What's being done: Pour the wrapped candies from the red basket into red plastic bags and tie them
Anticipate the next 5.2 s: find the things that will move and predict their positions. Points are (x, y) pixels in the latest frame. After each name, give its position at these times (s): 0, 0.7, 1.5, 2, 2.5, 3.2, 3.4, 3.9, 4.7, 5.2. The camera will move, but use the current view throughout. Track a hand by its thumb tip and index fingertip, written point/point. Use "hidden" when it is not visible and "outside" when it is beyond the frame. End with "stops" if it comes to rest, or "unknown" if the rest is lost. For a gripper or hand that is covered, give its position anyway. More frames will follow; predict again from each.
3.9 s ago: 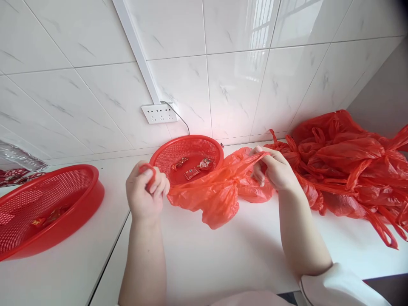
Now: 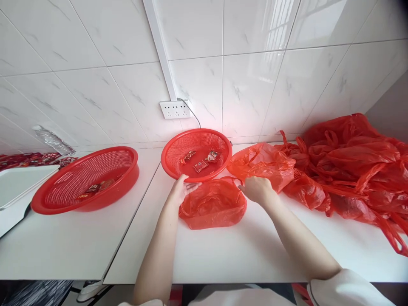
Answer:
red basket with white label: (196, 156) (198, 140) (205, 143) (199, 142) (197, 142) (205, 139) (219, 142) (199, 140) (204, 143) (209, 143)
dark red patterned candy packet: (189, 156) (189, 156) (213, 181) (218, 174) (220, 178) (207, 205) stops
red candy packet with black label: (201, 166) (201, 166) (201, 166) (201, 166) (201, 166) (201, 166) (206, 175) (211, 175) (219, 201) (219, 201)
left hand: (189, 175)/(193, 175) (186, 181)/(185, 176) (191, 182)/(190, 178) (188, 181)/(187, 176) (187, 181)/(186, 178) (191, 182)/(191, 178) (195, 183)/(196, 182) (187, 182)/(187, 177) (188, 181)/(188, 182) (196, 181)/(197, 177)

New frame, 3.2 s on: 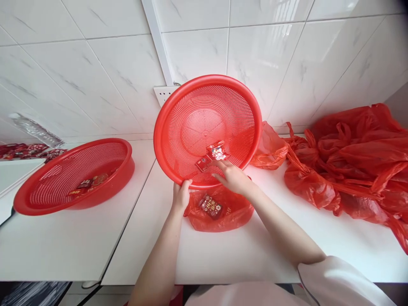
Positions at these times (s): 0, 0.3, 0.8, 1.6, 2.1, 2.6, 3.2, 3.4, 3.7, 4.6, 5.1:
red basket with white label: (207, 132) (222, 135) (200, 133) (206, 135) (211, 136) (216, 136) (194, 130) (196, 132) (219, 136) (208, 133) (209, 135)
red candy packet with black label: (203, 163) (209, 173) (216, 174) (224, 202) stops
red, white and gold candy packet: (218, 152) (218, 152) (218, 152) (218, 152) (218, 152) (218, 152) (218, 152) (218, 152) (221, 162) (223, 153) (226, 155)
small red and orange candy: hidden hidden hidden hidden hidden (222, 171) (215, 175) (211, 196) (211, 196) hidden hidden
left hand: (192, 179)/(191, 175) (196, 181)/(197, 180) (187, 179)/(187, 174) (188, 178)/(189, 178) (197, 178)/(197, 173) (200, 180)/(202, 175) (189, 177)/(188, 171) (190, 176)/(190, 170) (197, 179)/(198, 173) (193, 177)/(195, 171) (194, 177)/(195, 171)
right hand: (214, 174)/(211, 164) (207, 191)/(206, 170) (213, 174)/(215, 178) (225, 182)/(221, 174) (207, 184)/(206, 172) (217, 176)/(219, 167) (216, 178)/(211, 177) (214, 181)/(212, 182) (217, 174)/(217, 157) (225, 159)/(222, 157) (226, 157)/(223, 157)

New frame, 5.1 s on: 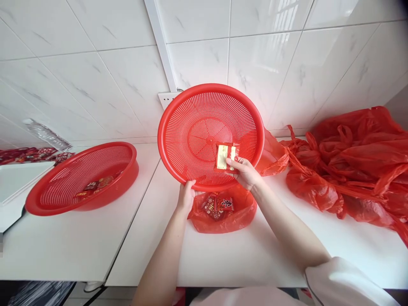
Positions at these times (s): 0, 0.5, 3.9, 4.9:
red basket with white label: (210, 138) (202, 138) (77, 203) (77, 203)
red, white and gold candy packet: (227, 157) (216, 189) (213, 200) (213, 200)
left hand: (196, 180)/(198, 174) (194, 179)/(194, 173) (169, 180)/(169, 179) (189, 214)/(188, 218)
right hand: (227, 159)/(224, 159) (216, 187)/(214, 186) unknown

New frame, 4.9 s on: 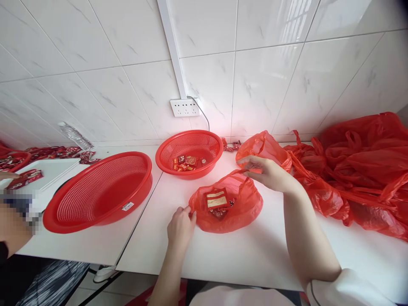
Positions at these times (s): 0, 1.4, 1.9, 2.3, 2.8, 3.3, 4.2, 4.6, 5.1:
red plastic bag: (226, 205) (224, 200) (224, 200) (222, 194) (225, 193) (223, 189) (236, 194) (260, 185) (407, 149)
left hand: (194, 210)/(192, 214) (229, 172)/(227, 189) (217, 159)/(229, 159) (225, 165)/(234, 171) (222, 161)/(230, 155) (213, 160)/(219, 167) (202, 169)/(197, 181) (203, 170)/(199, 179) (204, 171)/(201, 179)
right hand: (246, 173)/(239, 163) (234, 175)/(220, 167) (246, 167)/(240, 167) (229, 183)/(222, 156) (226, 175)/(219, 167) (238, 161)/(237, 161) (235, 177)/(235, 167) (266, 175)/(253, 174) outside

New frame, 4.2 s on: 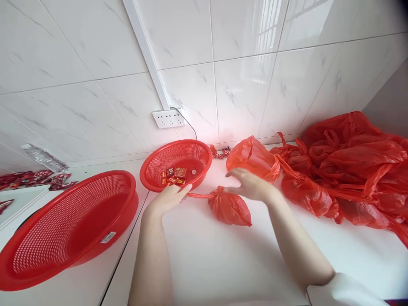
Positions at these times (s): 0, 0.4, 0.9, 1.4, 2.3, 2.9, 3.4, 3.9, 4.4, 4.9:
red plastic bag: (230, 207) (253, 195) (378, 145) (371, 145) stops
red plastic bag: (253, 159) (253, 159) (253, 159) (253, 159) (236, 191) (227, 218) (222, 209) (224, 213) (223, 218) (220, 219)
bundle of red plastic bags: (333, 126) (333, 126) (333, 126) (333, 126) (333, 126) (333, 126) (333, 113) (333, 96) (249, 147) (249, 147)
left hand: (192, 185)/(187, 199) (193, 186)/(190, 196) (194, 187)/(192, 195) (194, 190)/(192, 189) (249, 226)/(246, 242) (238, 219)/(237, 219) (230, 211)/(230, 212) (234, 213)/(234, 215) (237, 221)/(236, 215) (223, 214)/(227, 218)
right hand: (227, 189)/(226, 178) (258, 183)/(244, 184) (384, 134)/(384, 130) (356, 126)/(364, 123) (240, 209)/(232, 211) unknown

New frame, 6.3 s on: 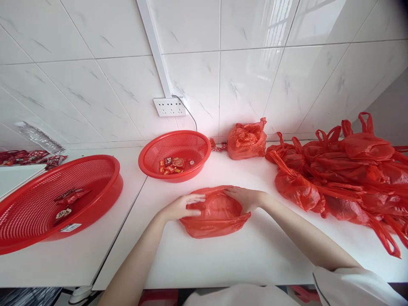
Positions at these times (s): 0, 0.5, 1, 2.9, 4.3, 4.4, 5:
red perforated basket: (175, 156) (173, 155) (193, 145) (207, 147) (194, 144) (192, 143) (197, 143)
small red wrapped candy: hidden hidden hidden (202, 175) (213, 198) stops
small red and gold candy: hidden hidden hidden hidden (212, 178) (214, 178) (208, 207)
left hand: (199, 209)/(205, 195) (183, 177)/(182, 175) (196, 187)/(198, 186) (205, 191)/(206, 183) (199, 187)/(201, 181) (198, 187)/(201, 181) (201, 190)/(203, 185)
right hand: (239, 215)/(223, 192) (220, 188)/(212, 177) (220, 175)/(216, 171) (209, 184)/(201, 180) (215, 182)/(209, 179) (217, 181)/(210, 176) (209, 192)/(207, 191)

